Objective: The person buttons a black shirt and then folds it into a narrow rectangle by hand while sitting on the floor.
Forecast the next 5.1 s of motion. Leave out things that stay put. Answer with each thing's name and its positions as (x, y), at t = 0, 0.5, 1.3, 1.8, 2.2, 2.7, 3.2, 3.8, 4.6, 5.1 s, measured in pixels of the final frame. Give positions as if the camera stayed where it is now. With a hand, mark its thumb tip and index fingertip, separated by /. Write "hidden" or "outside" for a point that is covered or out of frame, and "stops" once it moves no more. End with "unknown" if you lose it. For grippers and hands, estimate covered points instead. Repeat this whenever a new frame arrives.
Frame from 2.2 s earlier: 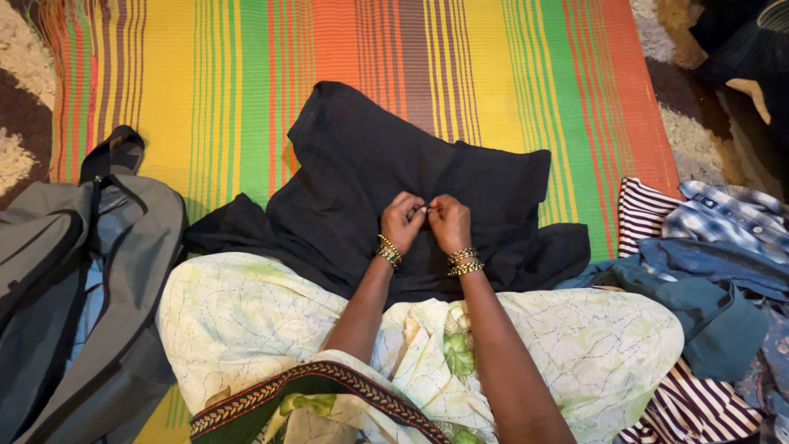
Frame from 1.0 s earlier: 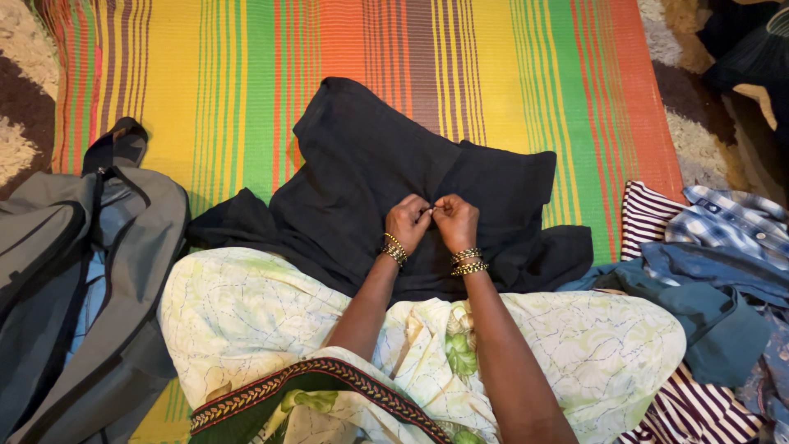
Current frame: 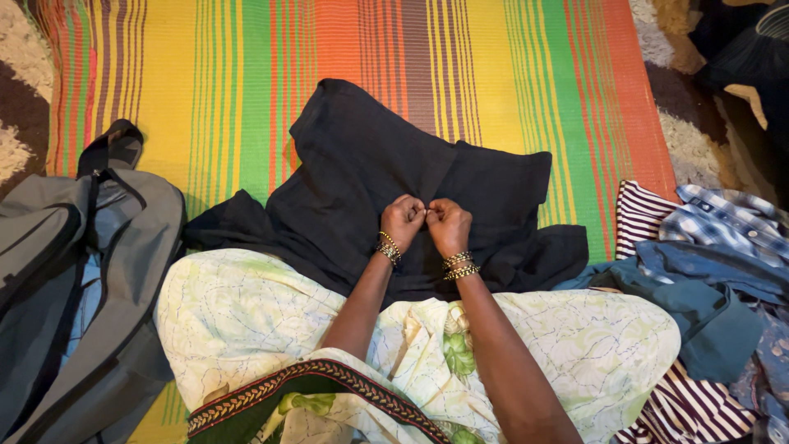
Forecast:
black button-up shirt: (394, 190) (395, 190) (396, 190) (397, 192) (407, 205) (410, 221) (437, 161) (438, 146) (417, 125) (424, 131)
left hand: (423, 210)/(420, 209) (425, 213)/(422, 209) (422, 205)/(420, 207) (423, 211)/(421, 209) (345, 192)/(320, 149) (297, 115)/(313, 89) (301, 173)/(283, 145) (287, 221)/(271, 187) (319, 206)/(272, 180) (317, 212)/(298, 198)
right hand: (429, 209)/(433, 203) (432, 209)/(438, 209) (433, 206)/(443, 197) (442, 209)/(456, 195) (480, 215)/(523, 179) (564, 145)/(557, 146) (536, 190)/(552, 153) (390, 235)/(393, 196) (447, 161)/(450, 140) (539, 211)/(551, 202)

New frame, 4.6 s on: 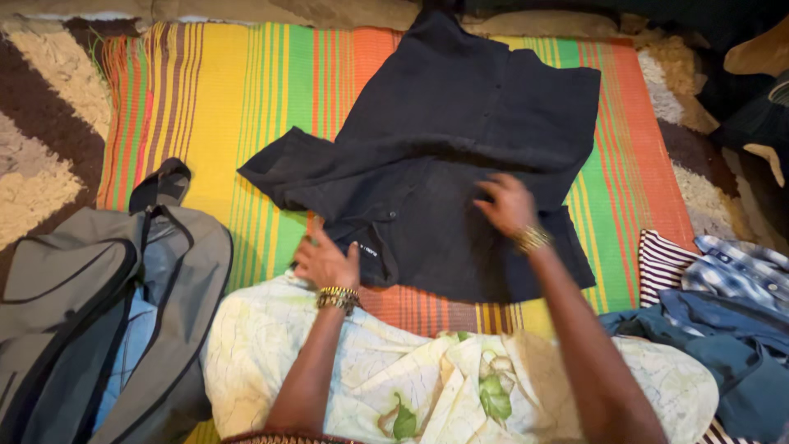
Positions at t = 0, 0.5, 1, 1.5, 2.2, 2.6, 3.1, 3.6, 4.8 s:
black button-up shirt: (454, 170) (456, 173) (457, 186) (454, 185) (456, 188) (455, 194) (453, 193) (457, 194) (465, 199)
left hand: (353, 246)/(311, 220) (348, 249)/(329, 235) (365, 278)/(340, 251) (357, 276)/(351, 253) (429, 300)/(422, 297) (436, 348)/(440, 336) (443, 364)/(438, 356) (455, 378)/(445, 374) (436, 360)/(437, 314)
right hand: (479, 204)/(483, 184) (567, 254)/(578, 246) (530, 241)/(532, 233) (422, 274)/(426, 272) (442, 260)/(447, 236) (486, 247)/(497, 233) (556, 245)/(588, 242) (482, 242)/(503, 219) (447, 215)/(465, 187)

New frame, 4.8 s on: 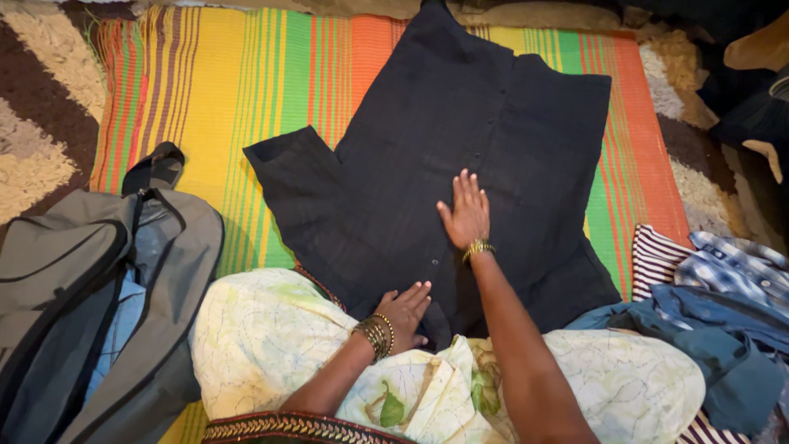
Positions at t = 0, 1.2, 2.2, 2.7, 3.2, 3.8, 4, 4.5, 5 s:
black button-up shirt: (456, 187) (457, 190) (424, 238) (400, 262) (394, 267) (406, 266) (421, 260) (472, 172) (465, 10)
left hand: (423, 345)/(426, 300) (328, 256)/(317, 251) (219, 267)/(210, 236) (198, 275)/(183, 244) (194, 279)/(184, 246) (181, 284)/(177, 262) (184, 281)/(182, 256) (213, 46)/(196, 73) (150, 80)/(158, 30)
right hand: (439, 204)/(458, 176) (556, 244)/(556, 240) (507, 277)/(502, 270) (496, 238)/(498, 230) (494, 162)/(509, 156) (637, 147)/(626, 146) (755, 138)/(741, 147) outside outside

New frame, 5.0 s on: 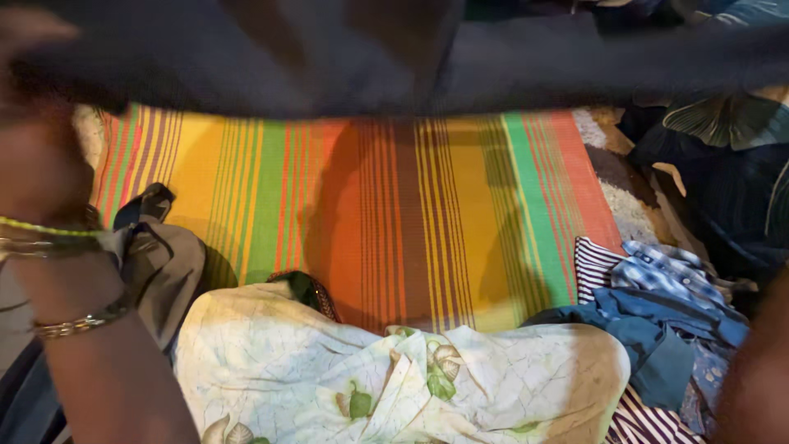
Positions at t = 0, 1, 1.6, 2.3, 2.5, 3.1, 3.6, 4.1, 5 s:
black button-up shirt: (382, 59) (397, 184) (389, 185) (390, 187) (391, 187) (397, 195) (388, 195) stops
left hand: (116, 114)/(124, 75) (280, 285)/(276, 271) (278, 288)/(274, 275) (279, 290)/(278, 276) (281, 290)/(279, 275) (292, 289)/(286, 269) (289, 291)/(286, 273) (284, 294)/(286, 277) (315, 316)/(305, 296)
right hand: (715, 145)/(716, 153) (569, 263)/(572, 259) (580, 270)/(575, 273) (574, 271)/(582, 272) (568, 272)/(574, 270) (566, 228)/(570, 211) (531, 216)/(544, 193) (490, 232)/(494, 210) (543, 281)/(561, 273)

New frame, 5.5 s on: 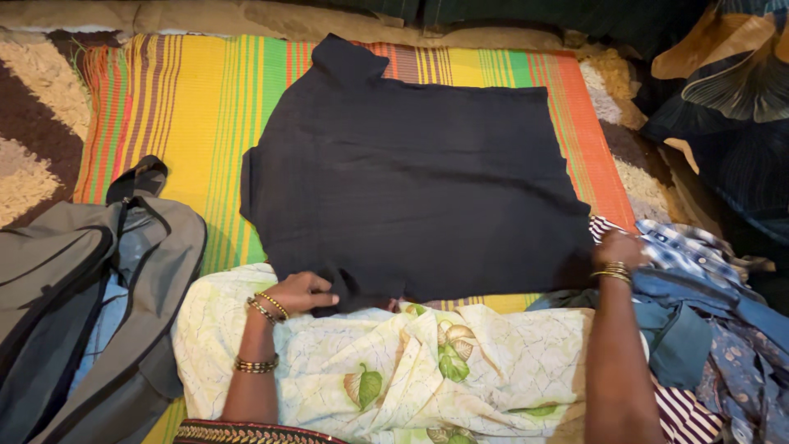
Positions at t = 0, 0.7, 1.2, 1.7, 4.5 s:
left hand: (334, 298)/(319, 305) (395, 288)/(416, 246) (395, 294)/(413, 256) (396, 297)/(415, 260) unknown
right hand: (607, 237)/(613, 234) (539, 178)/(547, 167) (575, 134)/(570, 133) (478, 145)/(485, 135) (392, 157)/(399, 129)

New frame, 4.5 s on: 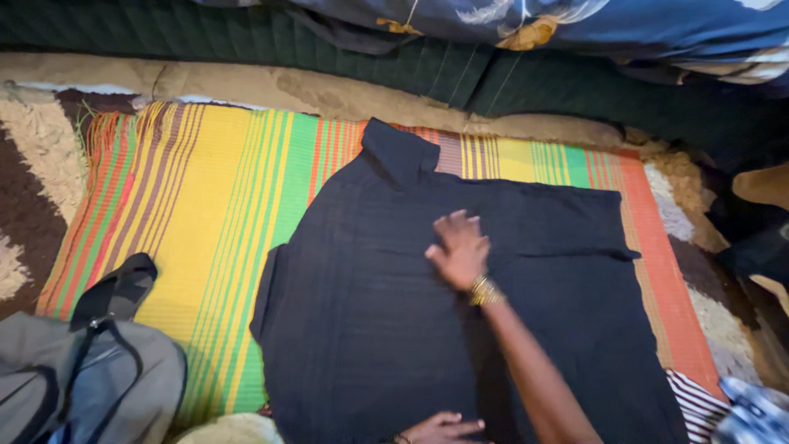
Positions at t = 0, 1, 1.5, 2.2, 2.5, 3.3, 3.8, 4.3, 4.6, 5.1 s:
black button-up shirt: (444, 302) (472, 312) (470, 307) (459, 297) (457, 298) (459, 275) (452, 283) (450, 285) stops
right hand: (431, 257)/(442, 225) (663, 432)/(689, 429) (720, 398)/(709, 388) (649, 378)/(694, 364) (633, 384)/(660, 380) (626, 401)/(631, 389) (630, 405)/(650, 392) (548, 378)/(564, 364) (390, 303)/(415, 286) (429, 273)/(449, 258)

